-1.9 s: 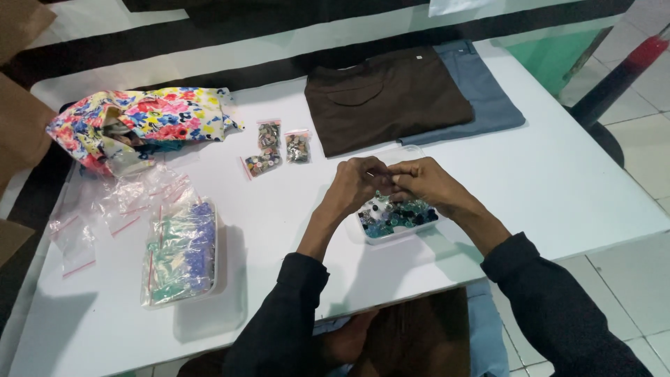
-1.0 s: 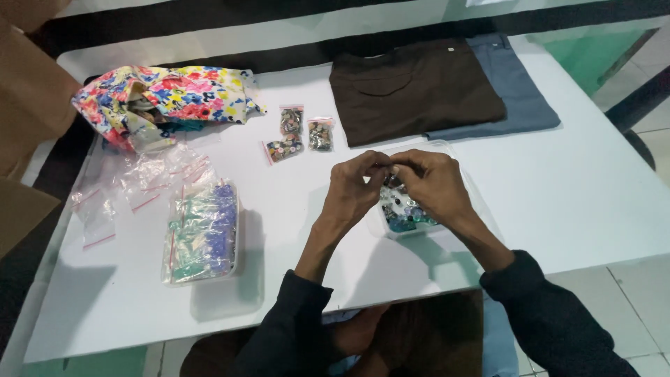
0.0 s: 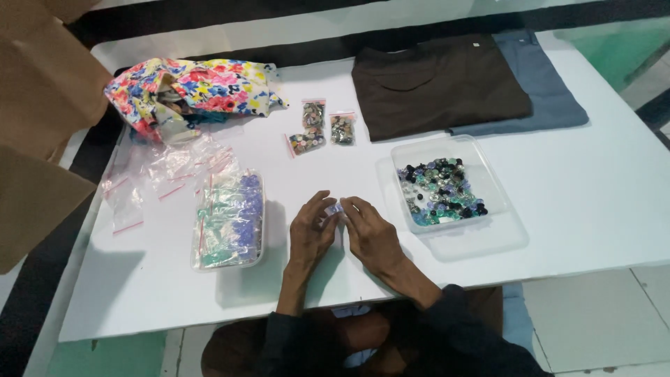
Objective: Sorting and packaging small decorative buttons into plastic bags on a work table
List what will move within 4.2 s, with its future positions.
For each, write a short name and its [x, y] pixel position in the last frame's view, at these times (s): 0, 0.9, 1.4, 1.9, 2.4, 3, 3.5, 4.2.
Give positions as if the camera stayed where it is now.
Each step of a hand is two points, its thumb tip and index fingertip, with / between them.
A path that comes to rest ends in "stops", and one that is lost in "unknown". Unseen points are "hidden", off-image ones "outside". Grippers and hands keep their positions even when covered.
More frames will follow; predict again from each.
left hand: [339, 215]/[334, 202] [401, 164]/[412, 161] [396, 168]/[410, 161] [412, 171]/[418, 175] [408, 164]/[410, 165] [412, 172]/[414, 172] [411, 173]/[416, 170] [416, 165]/[418, 160]
right hand: [345, 217]/[341, 204] [427, 174]/[426, 176] [435, 179]/[432, 175] [448, 181]/[452, 184] [431, 176]/[430, 172] [435, 188]/[433, 187] [445, 172]/[437, 167] [431, 195]/[427, 190]

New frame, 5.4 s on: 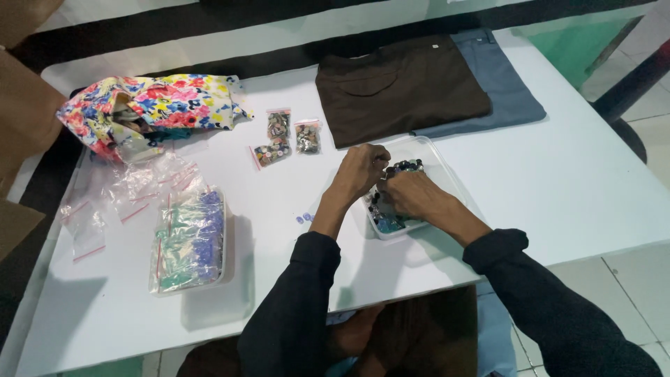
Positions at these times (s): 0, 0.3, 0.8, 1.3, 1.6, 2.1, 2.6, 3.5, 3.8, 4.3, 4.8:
second bunch of purple buttons: hidden hidden [391, 159] [385, 158] [329, 186] [303, 228] [311, 230] [308, 227] [309, 225] [306, 226] hidden
left hand: [384, 162]/[389, 163] [386, 161]/[391, 158] [391, 165]/[391, 152] [387, 163]/[385, 150] [332, 189]/[327, 178] [300, 236]/[299, 226] [299, 243]/[283, 218] [304, 236]/[295, 212] [308, 237]/[297, 212] [304, 235]/[292, 214] [376, 191]/[386, 183]
right hand: [395, 197]/[395, 197] [394, 181]/[390, 180] [395, 164]/[394, 150] [388, 162]/[386, 151] [336, 188]/[329, 185] [309, 232]/[307, 224] [317, 237]/[317, 210] [308, 236]/[307, 210] [317, 232]/[313, 213] [312, 231]/[311, 209] [410, 185]/[403, 182]

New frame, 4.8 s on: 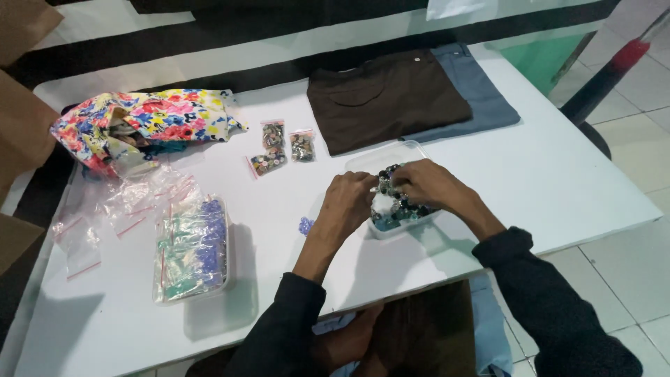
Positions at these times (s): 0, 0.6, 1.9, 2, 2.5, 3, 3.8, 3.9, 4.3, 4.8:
left hand: [371, 194]/[380, 186] [365, 196]/[379, 190] [364, 181]/[376, 170] [363, 180]/[376, 168] [370, 188]/[381, 180] [367, 182]/[378, 169] [368, 187]/[377, 169] [368, 186]/[377, 167] [374, 182]/[383, 166] [383, 182]/[390, 173]
right hand: [403, 187]/[396, 185] [410, 196]/[405, 191] [394, 177]/[391, 176] [393, 180]/[385, 177] [412, 195]/[408, 191] [394, 180]/[394, 179] [395, 186]/[390, 189] [392, 189]/[389, 193] [389, 180]/[388, 185] [389, 176]/[382, 177]

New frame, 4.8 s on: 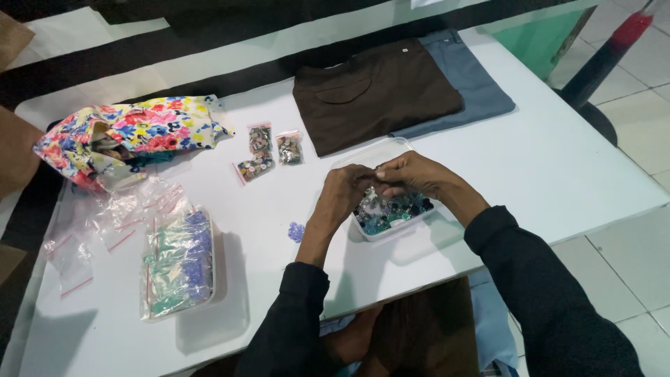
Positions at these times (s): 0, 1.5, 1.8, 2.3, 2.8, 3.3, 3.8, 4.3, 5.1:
third bunch of purple buttons: [375, 174] [294, 248] [296, 242] [297, 240] [297, 242] [297, 242] hidden hidden hidden
left hand: [371, 182]/[378, 172] [293, 257]/[290, 248] [295, 248]/[292, 240] [296, 247]/[289, 237] [296, 256]/[286, 244] [296, 253]/[291, 248] [354, 216]/[354, 213] [386, 193]/[388, 192] [401, 183]/[404, 171]
right hand: [376, 176]/[370, 177] [305, 250]/[303, 246] [304, 243]/[303, 235] [306, 243]/[305, 231] [308, 246]/[309, 232] [305, 246]/[306, 236] [397, 187]/[394, 181] [412, 193]/[412, 192] [406, 176]/[400, 165]

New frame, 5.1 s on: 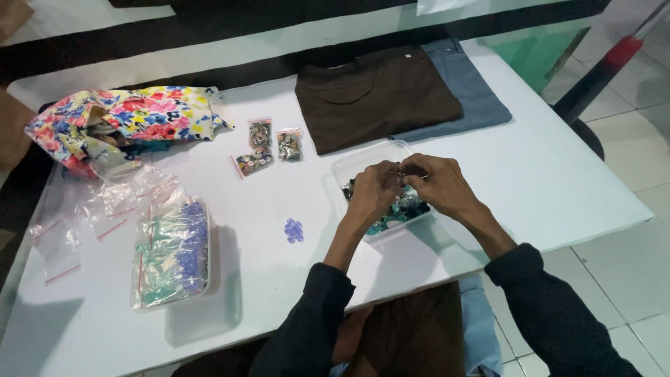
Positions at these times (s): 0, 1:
fourth bunch of purple buttons: [400, 174] [284, 249]
left hand: [400, 185]/[403, 174] [288, 260]/[281, 245]
right hand: [405, 178]/[400, 168] [291, 253]/[289, 245]

